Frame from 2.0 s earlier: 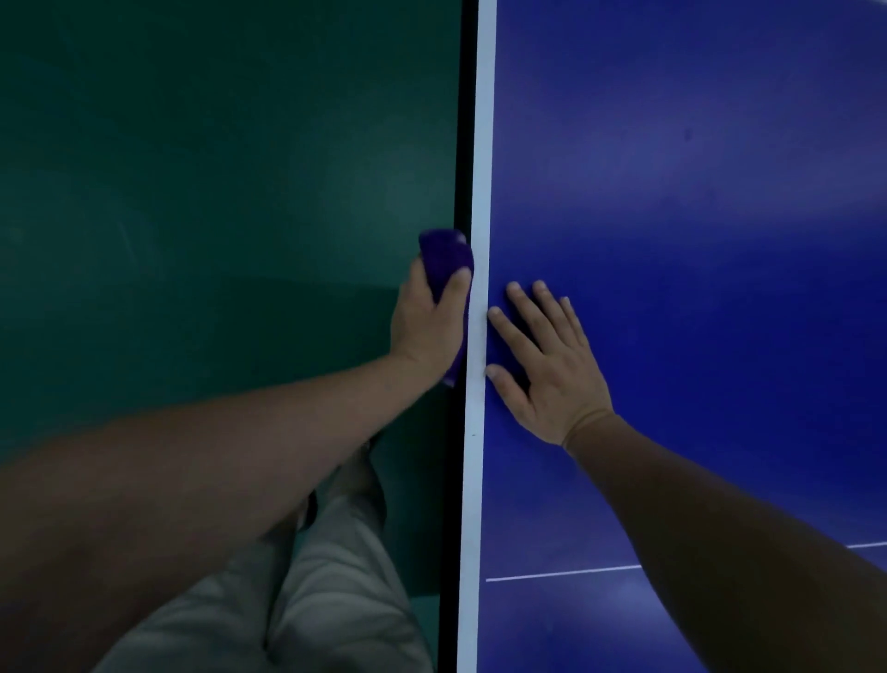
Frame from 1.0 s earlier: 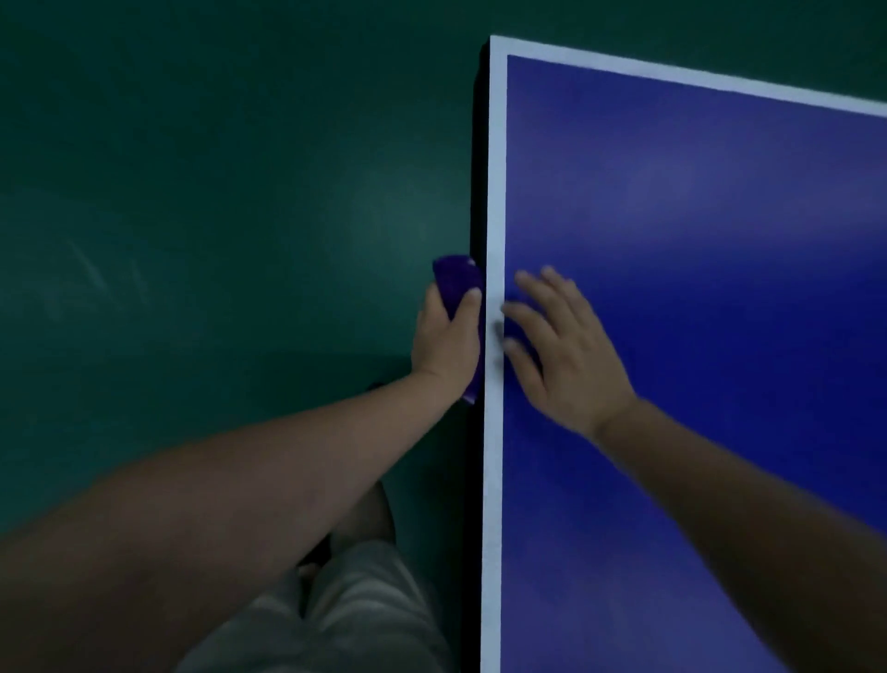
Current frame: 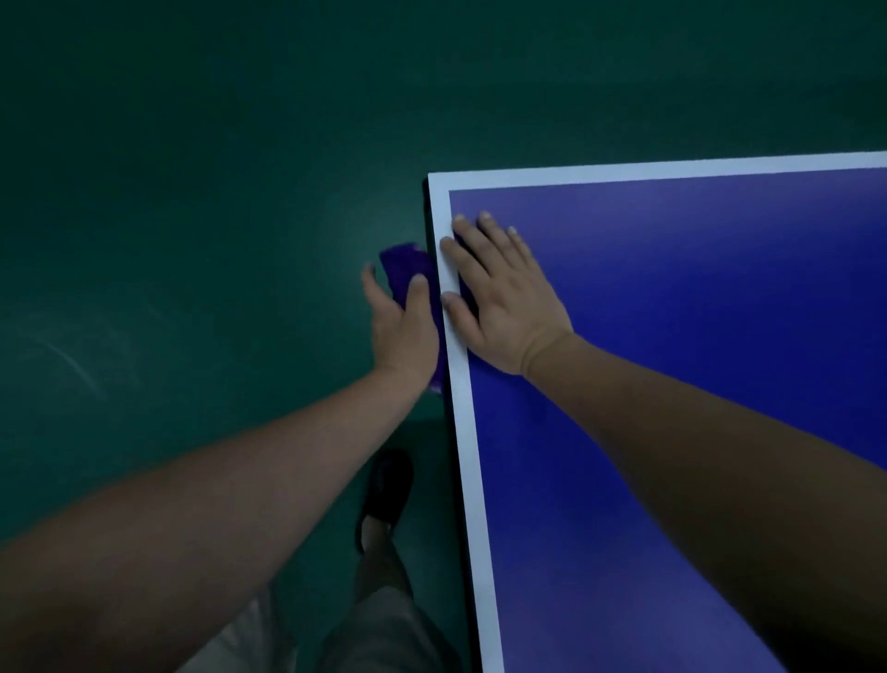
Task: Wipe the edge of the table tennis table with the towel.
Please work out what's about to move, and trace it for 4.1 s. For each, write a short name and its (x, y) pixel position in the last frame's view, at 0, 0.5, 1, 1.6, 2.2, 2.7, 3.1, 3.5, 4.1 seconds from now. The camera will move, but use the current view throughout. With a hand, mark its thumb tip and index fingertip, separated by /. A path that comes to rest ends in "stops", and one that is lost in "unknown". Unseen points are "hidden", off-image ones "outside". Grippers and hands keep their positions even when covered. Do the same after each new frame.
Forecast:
folded purple towel: (414, 294) (412, 213) (437, 171) (512, 160) (568, 139) (631, 157) (702, 157) (686, 165) (773, 160)
left hand: (415, 277)/(377, 260) (410, 192)/(407, 185) (454, 153)/(463, 150) (536, 155)/(549, 153) (591, 140)/(605, 138) (652, 148)/(657, 160) (721, 147)/(729, 157) (707, 156)/(715, 168) (799, 152)/(795, 165)
right hand: (449, 290)/(453, 236) (448, 267)/(455, 239) (464, 187)/(488, 184) (478, 194)/(511, 195) (529, 174)/(568, 175) (604, 178)/(653, 182) (615, 173)/(648, 178) (808, 152)/(852, 169) (826, 160)/(861, 161)

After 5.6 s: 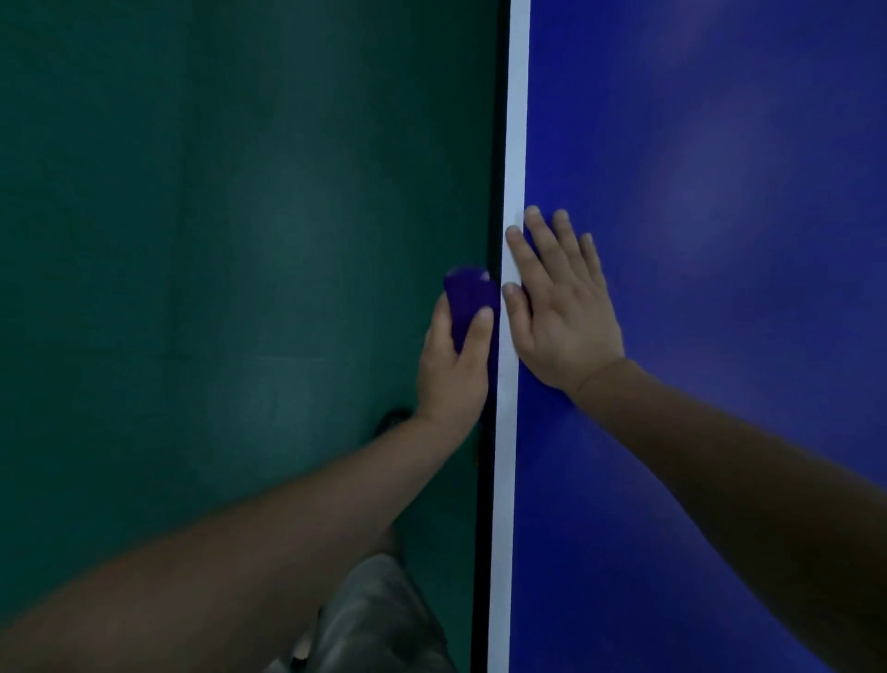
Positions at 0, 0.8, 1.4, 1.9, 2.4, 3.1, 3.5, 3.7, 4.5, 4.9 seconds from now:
folded purple towel: (473, 319) (484, 127) (488, 37) outside outside outside outside outside outside outside
left hand: (485, 306)/(479, 276) (492, 107)/(486, 89) (492, 9)/(487, 5) outside outside outside outside outside outside outside
right hand: (514, 280)/(520, 227) (512, 266)/(521, 218) outside outside outside outside outside outside outside outside

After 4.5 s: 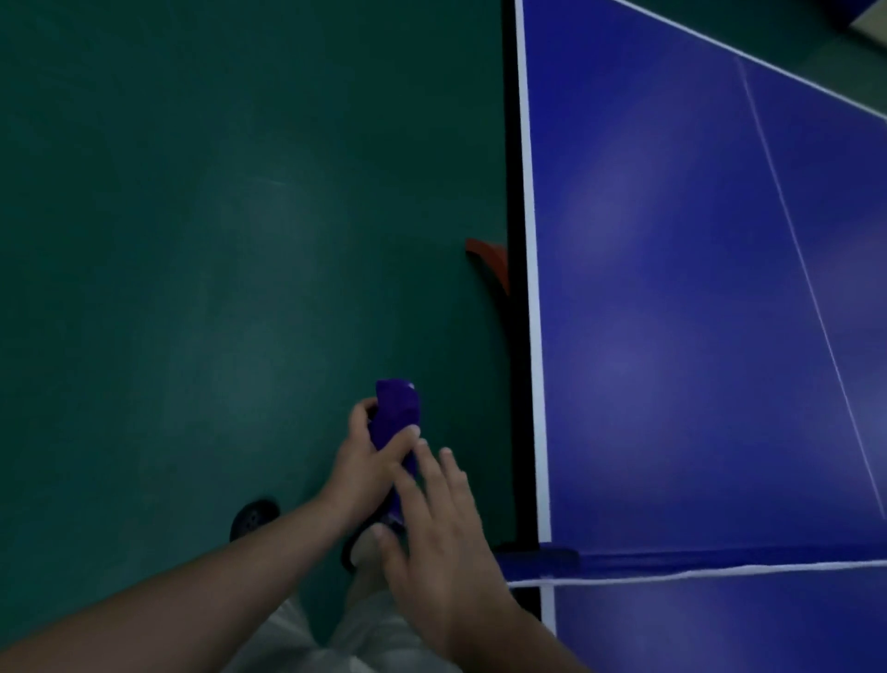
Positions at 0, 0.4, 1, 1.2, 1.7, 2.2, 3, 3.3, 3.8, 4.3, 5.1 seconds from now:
folded purple towel: (396, 436) (493, 423) (514, 442) (513, 407) (510, 357) (511, 308) (510, 256) (512, 215) (512, 162) (505, 152) (510, 89)
left hand: (415, 426)/(392, 405) (505, 417)/(484, 398) (518, 439)/(513, 416) (519, 405)/(513, 381) (519, 352)/(509, 335) (520, 301)/(507, 289) (519, 245)/(513, 236) (522, 205)/(519, 192) (518, 156)/(518, 140) (511, 146)/(512, 133) (518, 82)/(515, 74)
right hand: (377, 519)/(392, 447) (528, 455)/(524, 420) (536, 438)/(538, 396) (536, 437)/(539, 396) (530, 358)/(538, 326) (533, 264)/(538, 240) (536, 264)/(537, 238) (535, 261)/(534, 235) (521, 142)/(520, 125) (523, 146)/(524, 128) (527, 88)/(531, 67)

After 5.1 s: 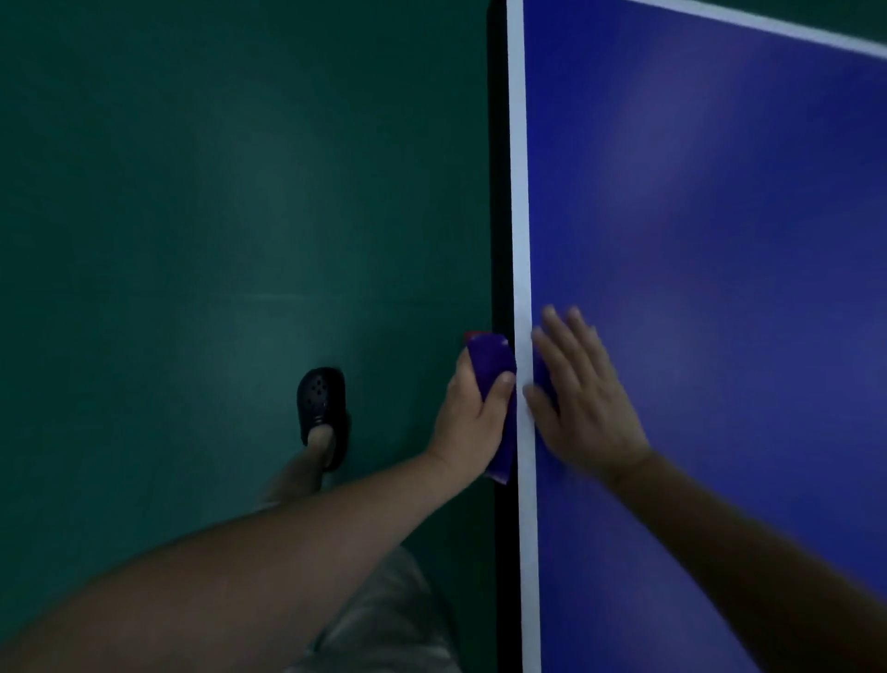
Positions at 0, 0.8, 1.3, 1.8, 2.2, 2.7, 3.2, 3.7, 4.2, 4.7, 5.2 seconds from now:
folded purple towel: (493, 389) (488, 167) (486, 116) (485, 66) (489, 0) outside outside (600, 7) outside (717, 13) (763, 15)
left hand: (510, 372)/(504, 343) (498, 146)/(481, 138) (497, 93)/(485, 91) (495, 48)/(488, 46) outside outside outside outside/(616, 10) (651, 3)/outside (718, 21)/(747, 4) (767, 14)/(784, 13)
right hand: (529, 382)/(539, 327) (527, 173)/(530, 130) (530, 175)/(529, 136) (529, 176)/(529, 129) (531, 8)/outside outside outside outside/(685, 3) outside/(694, 5) (754, 10)/(788, 28) (753, 16)/(789, 32)

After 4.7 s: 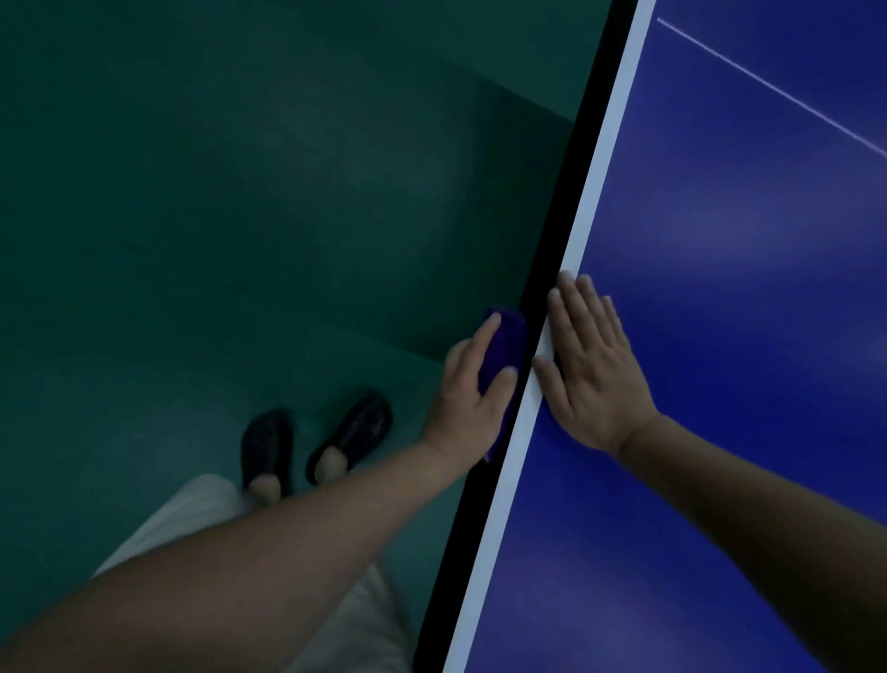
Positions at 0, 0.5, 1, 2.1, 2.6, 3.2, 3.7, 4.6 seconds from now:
folded purple towel: (502, 365) (527, 305) (543, 241) (610, 42) (606, 26) outside outside outside
left hand: (511, 367)/(499, 312) (536, 313)/(522, 259) (553, 243)/(539, 193) (615, 45)/(599, 4) (615, 20)/outside outside outside outside
right hand: (539, 349)/(559, 286) (541, 345)/(563, 285) (560, 306)/(574, 253) (628, 77)/(643, 41) (628, 78)/(641, 43) outside outside outside

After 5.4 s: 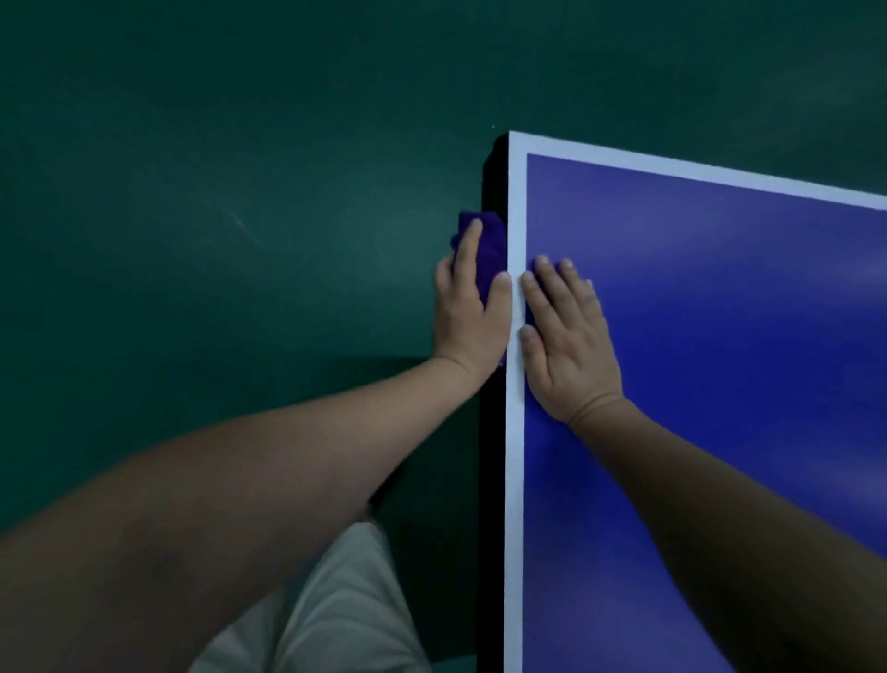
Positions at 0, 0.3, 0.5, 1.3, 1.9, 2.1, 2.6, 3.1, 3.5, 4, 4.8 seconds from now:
folded purple towel: (484, 272) (483, 330) (479, 218) (500, 132) (592, 133) (607, 115) (673, 125) (730, 149) (796, 177) (846, 186) outside
left hand: (499, 278)/(472, 226) (505, 335)/(475, 283) (491, 220)/(467, 174) (506, 122)/(511, 82) (594, 141)/(638, 121) (607, 126)/(648, 106) (670, 137)/(700, 123) (726, 161)/(764, 143) (797, 181)/(828, 170) (854, 185)/(868, 182) outside
right hand: (529, 320)/(534, 272) (530, 319)/(532, 271) (531, 320)/(531, 273) (537, 185)/(547, 156) (589, 159)/(621, 148) (708, 156)/(745, 175) (728, 174)/(762, 183) (728, 183)/(760, 187) (734, 177)/(761, 185) (862, 184)/(886, 199) outside

